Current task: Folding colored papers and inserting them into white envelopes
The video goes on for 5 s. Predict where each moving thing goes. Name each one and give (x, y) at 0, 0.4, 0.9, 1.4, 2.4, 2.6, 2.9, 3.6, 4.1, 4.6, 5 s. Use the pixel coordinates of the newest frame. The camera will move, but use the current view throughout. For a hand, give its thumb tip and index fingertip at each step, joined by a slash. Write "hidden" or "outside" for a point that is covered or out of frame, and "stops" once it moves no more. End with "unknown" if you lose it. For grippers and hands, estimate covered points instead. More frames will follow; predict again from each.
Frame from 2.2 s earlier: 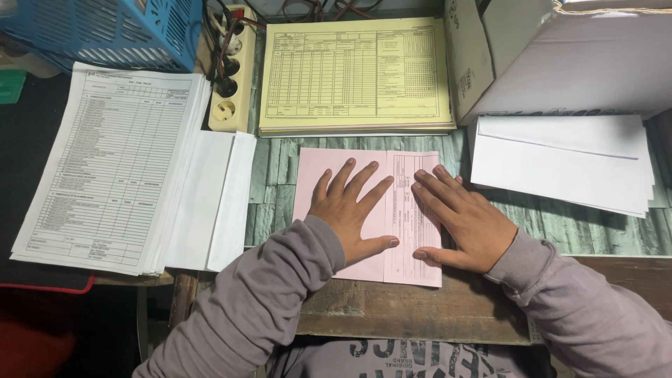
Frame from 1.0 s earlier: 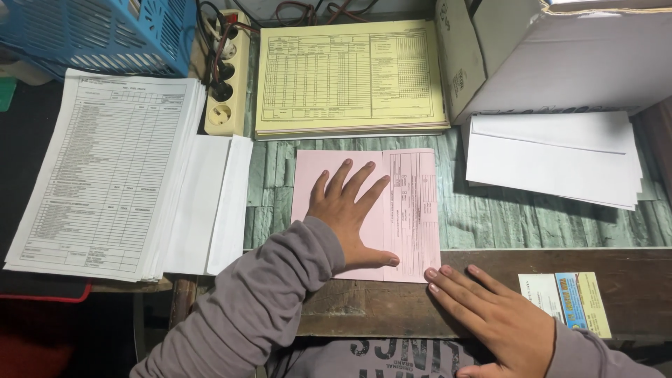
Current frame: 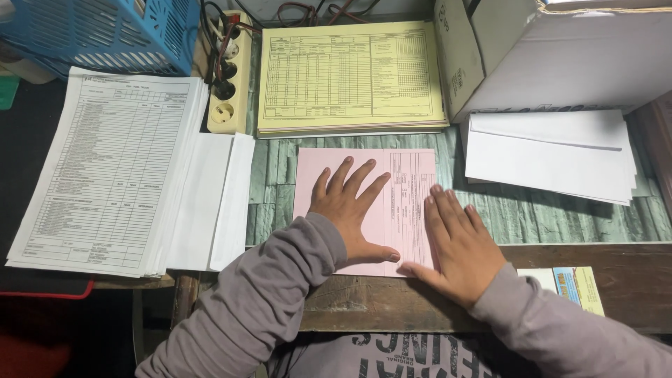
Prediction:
pink printed form: (365, 212) (368, 213) (370, 213) (376, 207) (386, 208) (390, 211) (392, 209) (390, 209) (383, 210) (379, 221) (374, 210)
left hand: (402, 262)/(386, 176) (403, 263)/(388, 177) (402, 263)/(389, 176) (403, 243)/(382, 149) (330, 155)/(328, 139) (392, 228)/(394, 176) (400, 235)/(400, 192) (376, 200)/(388, 165) (389, 215)/(387, 158) (370, 227)/(373, 179) (372, 215)/(375, 171)
right hand: (399, 268)/(427, 201) (433, 357)/(436, 291) (421, 221)/(427, 176) (427, 218)/(453, 149) (440, 216)/(435, 208) (445, 218)/(431, 207) (453, 198)/(447, 196) (411, 224)/(406, 192) (397, 244)/(385, 207) (406, 238)/(395, 189) (406, 234)/(401, 181)

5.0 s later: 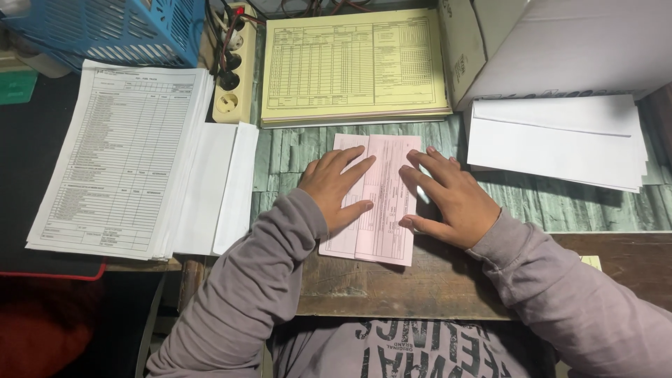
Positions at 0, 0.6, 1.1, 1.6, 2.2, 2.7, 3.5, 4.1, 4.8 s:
pink printed form: (373, 198) (372, 198) (369, 198) (371, 197) (393, 170) (375, 198) (401, 196) stops
left hand: (371, 203)/(374, 159) (367, 204)/(374, 165) (370, 246)/(371, 160) (372, 249)/(370, 162) (388, 205)/(376, 150) (352, 173)/(336, 154) (394, 208)/(397, 180) (393, 215)/(394, 177) (396, 229)/(376, 146)
right hand: (404, 222)/(400, 170) (401, 227)/(396, 174) (436, 328)/(401, 253) (401, 181)/(411, 136) (418, 179)/(421, 154) (424, 214)/(417, 210) (412, 207)/(409, 163) (410, 213)/(398, 170) (396, 212)/(369, 169)

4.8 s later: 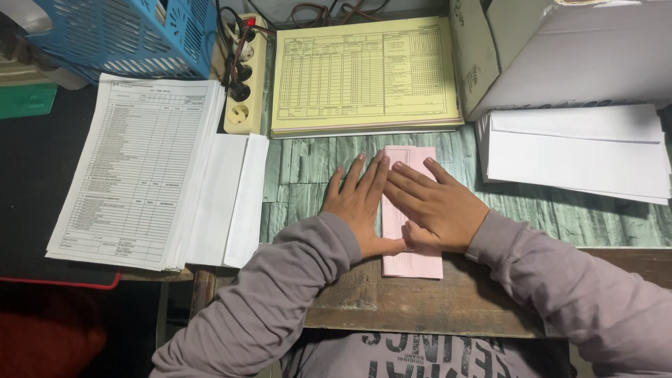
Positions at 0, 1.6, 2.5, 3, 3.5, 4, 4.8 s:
left hand: (407, 243)/(387, 160) (423, 235)/(415, 221) (420, 244)/(414, 223) stops
right hand: (407, 226)/(380, 182) outside outside outside outside outside outside

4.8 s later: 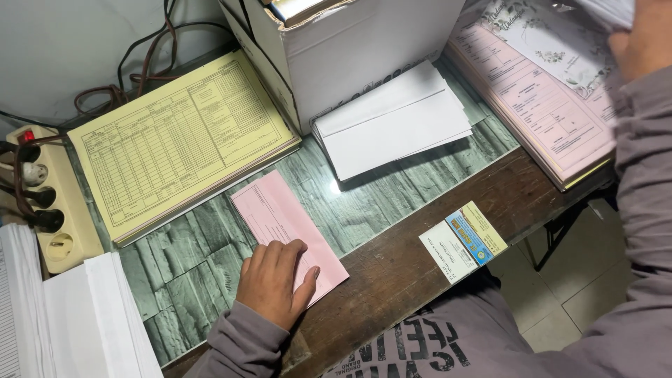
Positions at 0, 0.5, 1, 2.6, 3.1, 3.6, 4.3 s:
thick stack of plastic-wrapped floral invitations: (611, 11) (473, 92) (243, 226) (277, 234) (281, 232) (281, 231) (286, 231)
thin bunch of plastic-wrapped floral invitations: (548, 44) (548, 44) (548, 44) hidden hidden (341, 219) (271, 237)
left hand: (314, 270)/(303, 251) (324, 273)/(315, 264) (300, 284)/(289, 260) (258, 260)/(259, 251) (275, 270)/(261, 253) (279, 248)/(273, 232) (277, 237)/(276, 219)
right hand: (622, 29)/outside (565, 173)/(549, 158) (311, 218)/(295, 210) unknown

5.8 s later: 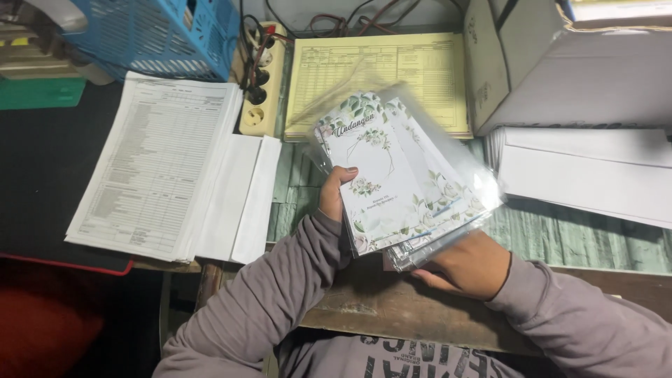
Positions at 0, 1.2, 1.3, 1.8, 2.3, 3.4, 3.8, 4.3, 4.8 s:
pink printed form: (388, 262) (405, 207) (409, 207) (430, 200) (437, 187) (418, 195) (412, 199) (440, 254) (440, 254)
thick stack of plastic-wrapped floral invitations: (412, 184) (123, 194) (125, 192) stops
thin bunch of plastic-wrapped floral invitations: (376, 173) (116, 186) (118, 186) (115, 180) stops
white envelope: (586, 174) (586, 174) (586, 174) (586, 174) (586, 174) (581, 171) (580, 175) (548, 204) (414, 201)
left hand: (363, 174)/(371, 170) (97, 177)/(46, 171) (97, 162)/(45, 152) (444, 247)/(435, 196) (452, 254)/(450, 169) (439, 249)/(440, 193) (435, 240)/(440, 200) (409, 198)/(433, 187) (403, 177)/(400, 160)
right hand: (419, 275)/(425, 262) (418, 268)/(398, 235) (414, 267)/(398, 236) (529, 189)/(504, 159) (527, 170)/(520, 145) (576, 151)/(576, 126) (587, 160)/(586, 137) (572, 186)/(566, 155) (448, 201)/(438, 187)

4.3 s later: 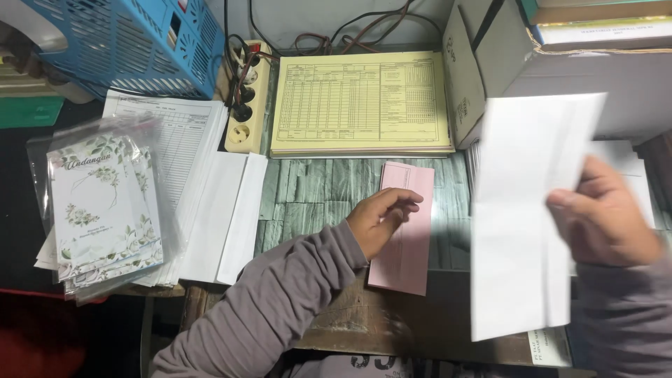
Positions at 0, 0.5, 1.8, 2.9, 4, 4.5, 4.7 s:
pink printed form: (402, 229) (402, 229) (402, 229) (426, 226) (432, 194) (410, 211) (398, 224)
white envelope: (528, 215) (401, 214) (394, 208) (353, 176) (326, 178) (335, 188) (344, 196)
left hand: (395, 212)/(419, 201) (389, 191)/(386, 174) (417, 220)/(366, 147) (363, 188)/(332, 128) (335, 171)/(310, 135) (362, 173)/(321, 131) (372, 183)/(328, 133)
right hand: (549, 198)/(542, 168) (434, 214)/(423, 200) (428, 212)/(410, 219) (414, 242)/(415, 213) (481, 205)/(472, 174) (440, 214)/(447, 209) (412, 232)/(422, 210)

